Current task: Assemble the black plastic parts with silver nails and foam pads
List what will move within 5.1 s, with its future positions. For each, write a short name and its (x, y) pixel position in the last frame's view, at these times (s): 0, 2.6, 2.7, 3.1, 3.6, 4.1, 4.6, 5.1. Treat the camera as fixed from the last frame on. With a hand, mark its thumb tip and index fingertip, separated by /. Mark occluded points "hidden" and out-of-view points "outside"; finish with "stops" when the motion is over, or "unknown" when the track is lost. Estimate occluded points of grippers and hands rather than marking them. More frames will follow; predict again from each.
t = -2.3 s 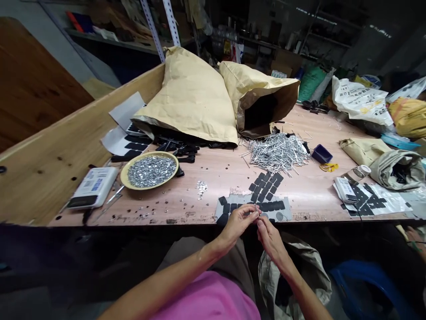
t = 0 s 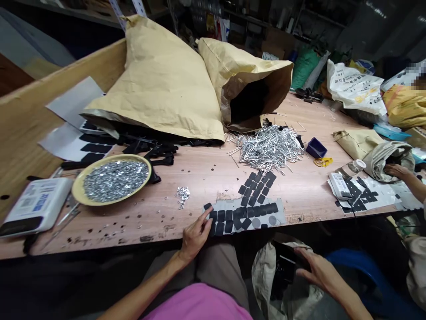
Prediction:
bunch of black plastic parts: hidden hidden hidden (201, 121) (166, 164) (159, 169) (151, 166) (163, 163)
left hand: (210, 218)/(213, 208) (186, 160)/(178, 147) (185, 160)/(179, 147) (189, 157)/(185, 147) (173, 159)/(178, 162) (172, 161)/(179, 162) (165, 157)/(169, 160) (178, 156)/(181, 160)

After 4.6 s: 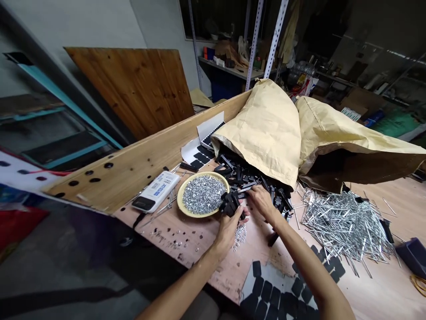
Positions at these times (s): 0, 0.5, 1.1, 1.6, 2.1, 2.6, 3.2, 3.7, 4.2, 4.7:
bunch of black plastic parts: (230, 204) (238, 203) (236, 201) (265, 229) (275, 233) (276, 235) (271, 240) (276, 231) (282, 243) (274, 228)
silver nail: hidden hidden hidden hidden hidden hidden hidden (301, 205) (288, 224) hidden
left hand: (245, 203)/(242, 201) (255, 207)/(251, 206) (254, 210)/(250, 202) (281, 245)/(276, 237) (276, 243)/(276, 236) (278, 244)/(278, 237) (281, 238)/(276, 231) (279, 236)/(278, 229) (277, 241)/(285, 237) (283, 239)/(280, 229)
right hand: (253, 194)/(248, 194) (252, 201)/(248, 200) (262, 198)/(264, 192) (302, 229)/(299, 229) (315, 228)/(311, 227) (317, 236)/(310, 235) (299, 211)/(294, 213) (304, 205)/(299, 205) (294, 236)/(288, 234) (302, 201)/(297, 199)

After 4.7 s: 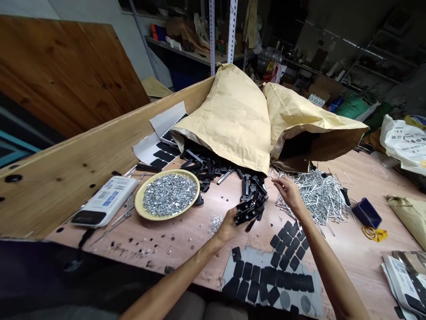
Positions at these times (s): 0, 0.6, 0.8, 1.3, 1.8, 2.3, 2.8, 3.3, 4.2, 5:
bunch of black plastic parts: (249, 211) (242, 202) (250, 204) (253, 208) (255, 216) (258, 218) (259, 219) (257, 221) (261, 211) (261, 213)
silver nail: hidden (278, 179) (273, 188) (268, 209) hidden hidden hidden hidden hidden hidden
left hand: (257, 219)/(255, 210) (253, 209)/(251, 202) (257, 213)/(256, 204) (254, 216)/(255, 207) (260, 224)/(259, 216) (264, 225)/(264, 218) (260, 221)/(265, 219) (266, 229)/(266, 221) (266, 223)/(263, 218) (269, 224)/(265, 217)
right hand: (275, 181)/(271, 181) (275, 178)/(281, 169) (274, 188)/(278, 173) (274, 208)/(270, 208) (262, 213)/(256, 210) (261, 207)/(261, 208) (274, 212)/(267, 215) (264, 211)/(255, 197) (291, 189)/(295, 181) (288, 201)/(286, 204)

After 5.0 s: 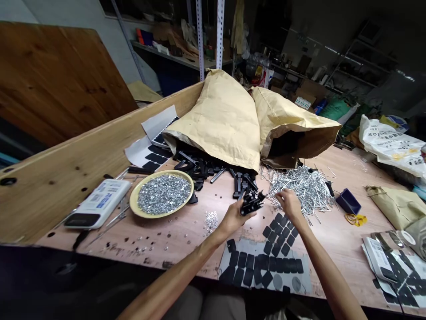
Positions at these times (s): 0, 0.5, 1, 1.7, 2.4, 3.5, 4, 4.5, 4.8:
bunch of black plastic parts: (252, 204) (248, 200) (253, 205) (264, 198) (263, 199) (265, 209) (264, 207) (279, 210) (279, 212)
silver nail: (277, 196) (289, 182) (261, 195) hidden hidden hidden hidden hidden hidden
left hand: (259, 213)/(256, 208) (256, 209)/(254, 205) (261, 218)/(260, 209) (264, 209)/(264, 198) (261, 203)/(263, 196) (268, 207)/(268, 186) (263, 196)/(263, 186) (258, 200)/(259, 191) (258, 202)/(250, 205)
right hand: (276, 194)/(275, 197) (281, 185)/(285, 177) (260, 197)/(263, 192) (263, 201)/(260, 199) (261, 198)/(259, 197) (257, 206)/(262, 196) (262, 202)/(259, 198) (272, 203)/(266, 202) (272, 206)/(266, 206)

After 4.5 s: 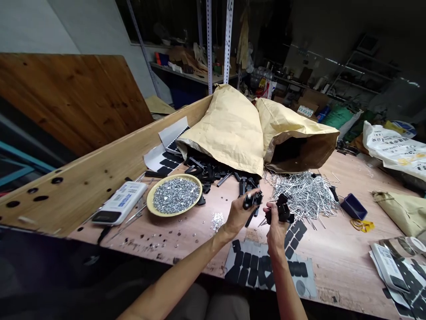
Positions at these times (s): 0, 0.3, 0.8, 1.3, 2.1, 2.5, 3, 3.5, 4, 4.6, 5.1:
bunch of black plastic parts: (281, 211) (281, 212) (262, 210) (272, 212) (261, 210) stops
black plastic part with nail: hidden hidden hidden hidden (249, 220) (226, 245) (222, 213) (219, 217) (223, 225) (219, 248) (222, 250)
left hand: (261, 200)/(262, 192) (261, 201)/(254, 205) (264, 200)/(263, 201) (254, 200)/(251, 212) (245, 215)/(248, 217) (220, 248)/(223, 247) (205, 234)/(209, 228) (213, 228)/(220, 222) (217, 232)/(225, 224) (214, 252)/(225, 251) (217, 258)/(223, 252)
right hand: (274, 204)/(269, 203) (274, 206)/(269, 207) (258, 211)/(259, 203) (261, 212)/(262, 216) (249, 220)/(245, 220) (223, 241)/(221, 238) (225, 211)/(221, 215) (219, 218)/(224, 216) (222, 228)/(221, 225) (219, 246)/(218, 246) (221, 245)/(222, 254)

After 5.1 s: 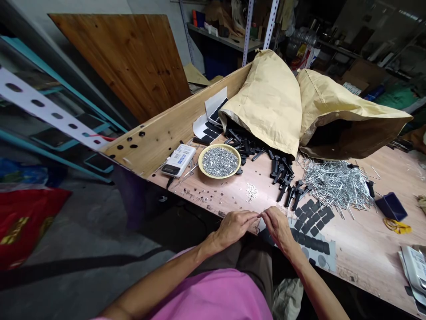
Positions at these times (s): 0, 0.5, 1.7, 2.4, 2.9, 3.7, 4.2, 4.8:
black plastic part with nail: (261, 216) (264, 212) (332, 237) (340, 228) (326, 237) hidden hidden hidden
black plastic part with nail: hidden hidden hidden hidden hidden hidden (267, 207) (258, 193)
left hand: (258, 222)/(262, 218) (261, 213)/(265, 215) (293, 218)/(293, 219) (313, 221)/(317, 222) (312, 225)/(320, 226) (280, 220)/(280, 212) (251, 199)/(249, 194) (246, 201)/(248, 197)
right hand: (261, 212)/(259, 220) (266, 209)/(261, 208) (334, 236)/(329, 237) (334, 236)/(330, 237) (326, 241)/(325, 240) unknown

